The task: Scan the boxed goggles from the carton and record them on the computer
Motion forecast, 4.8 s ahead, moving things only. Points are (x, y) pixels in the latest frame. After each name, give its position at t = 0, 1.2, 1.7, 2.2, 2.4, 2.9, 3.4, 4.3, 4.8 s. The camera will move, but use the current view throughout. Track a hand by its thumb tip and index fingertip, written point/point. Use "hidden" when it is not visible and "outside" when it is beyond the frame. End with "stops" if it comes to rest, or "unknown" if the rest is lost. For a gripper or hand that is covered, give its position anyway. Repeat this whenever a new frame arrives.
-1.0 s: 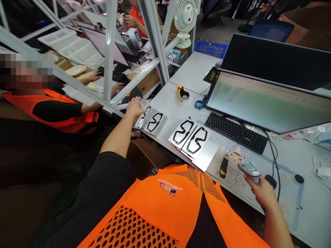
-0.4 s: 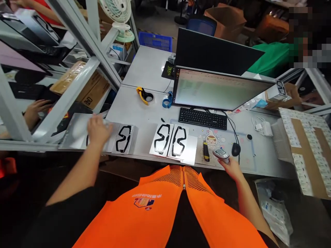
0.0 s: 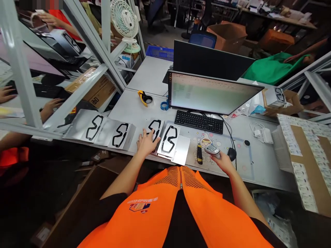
gray handheld barcode scanner: (213, 150) (245, 147) (238, 146) (215, 146) (214, 147) (215, 151) (215, 151) (215, 151) (215, 147)
silver goggles box: (153, 131) (170, 150) (175, 153) (128, 139) (112, 134) (103, 131) (99, 133) stops
left hand: (160, 138)/(153, 130) (155, 160)/(155, 149) (158, 163)/(158, 150) (131, 153)/(112, 137) (116, 145)/(96, 135) (111, 141)/(96, 139) (129, 160)/(123, 155) unknown
right hand: (211, 156)/(212, 154) (230, 153)/(226, 151) (222, 152)/(214, 145) (211, 152)/(213, 147) (210, 153)/(214, 148) (226, 156)/(233, 151) (227, 150)/(232, 146) (202, 130)/(202, 128) (212, 152)/(216, 146)

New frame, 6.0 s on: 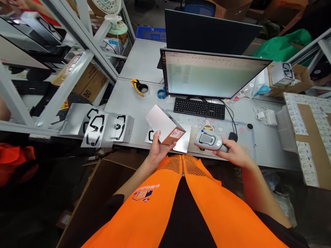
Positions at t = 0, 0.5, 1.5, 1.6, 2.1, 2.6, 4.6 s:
gray handheld barcode scanner: (210, 141) (194, 147) (203, 136) (205, 137) (206, 137) (210, 139) (207, 134)
silver goggles box: (165, 126) (162, 127) (111, 122) stops
silver goggles box: (151, 136) (151, 136) (151, 136) (151, 136) (154, 128) (149, 130) (52, 113)
left hand: (160, 130)/(167, 129) (159, 131)/(165, 130) (116, 128)/(99, 122) (116, 128)/(99, 121) (163, 133)/(159, 129) (148, 141)/(138, 127) (69, 114)/(43, 118)
right hand: (213, 151)/(210, 145) (203, 154)/(199, 145) (205, 145)/(205, 140) (207, 145)/(207, 141) (208, 145)/(207, 143) (211, 147)/(211, 146) (207, 143)/(211, 144)

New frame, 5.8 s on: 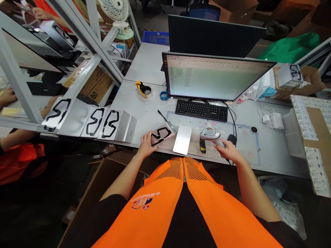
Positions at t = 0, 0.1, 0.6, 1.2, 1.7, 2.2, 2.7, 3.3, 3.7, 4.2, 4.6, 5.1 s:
gray handheld barcode scanner: (212, 136) (213, 134) (206, 141) (193, 147) (198, 142) (204, 139) (214, 140) (209, 135) (190, 147) (201, 135) (211, 135) (211, 141)
silver goggles box: (162, 135) (162, 137) (158, 127) (159, 128) (93, 114) (81, 115) stops
silver goggles box: (183, 140) (183, 140) (183, 140) (183, 140) (183, 140) (183, 140) (180, 136) (162, 138) (157, 132) (152, 130) (110, 117) (102, 121)
left hand: (156, 146)/(153, 129) (154, 147)/(151, 132) (158, 135)/(161, 133) (156, 131)/(162, 133) (101, 128)/(74, 118) (111, 125)/(102, 116) (179, 151)/(172, 132) (163, 149)/(155, 138) (153, 136)/(159, 136) (151, 142)/(142, 132) (112, 128)/(99, 116) (132, 133)/(129, 124)
right hand: (212, 146)/(215, 146) (214, 146)/(216, 145) (209, 151)/(208, 147) (199, 155)/(197, 151) (202, 150)/(202, 148) (207, 148)/(206, 145) (215, 148)/(217, 148) (211, 146)/(210, 145) (196, 154)/(195, 152) (203, 143)/(204, 137) (212, 143)/(215, 137) (219, 144)/(224, 140)

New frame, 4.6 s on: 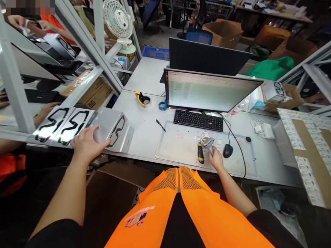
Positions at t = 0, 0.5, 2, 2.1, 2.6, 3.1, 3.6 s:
silver goggles box: (108, 127) (99, 131) stops
left hand: (109, 139)/(97, 127) (130, 143)/(128, 135) (160, 144)/(157, 139) stops
right hand: (210, 153)/(212, 146) (216, 154)/(221, 149) (224, 149)/(230, 144) stops

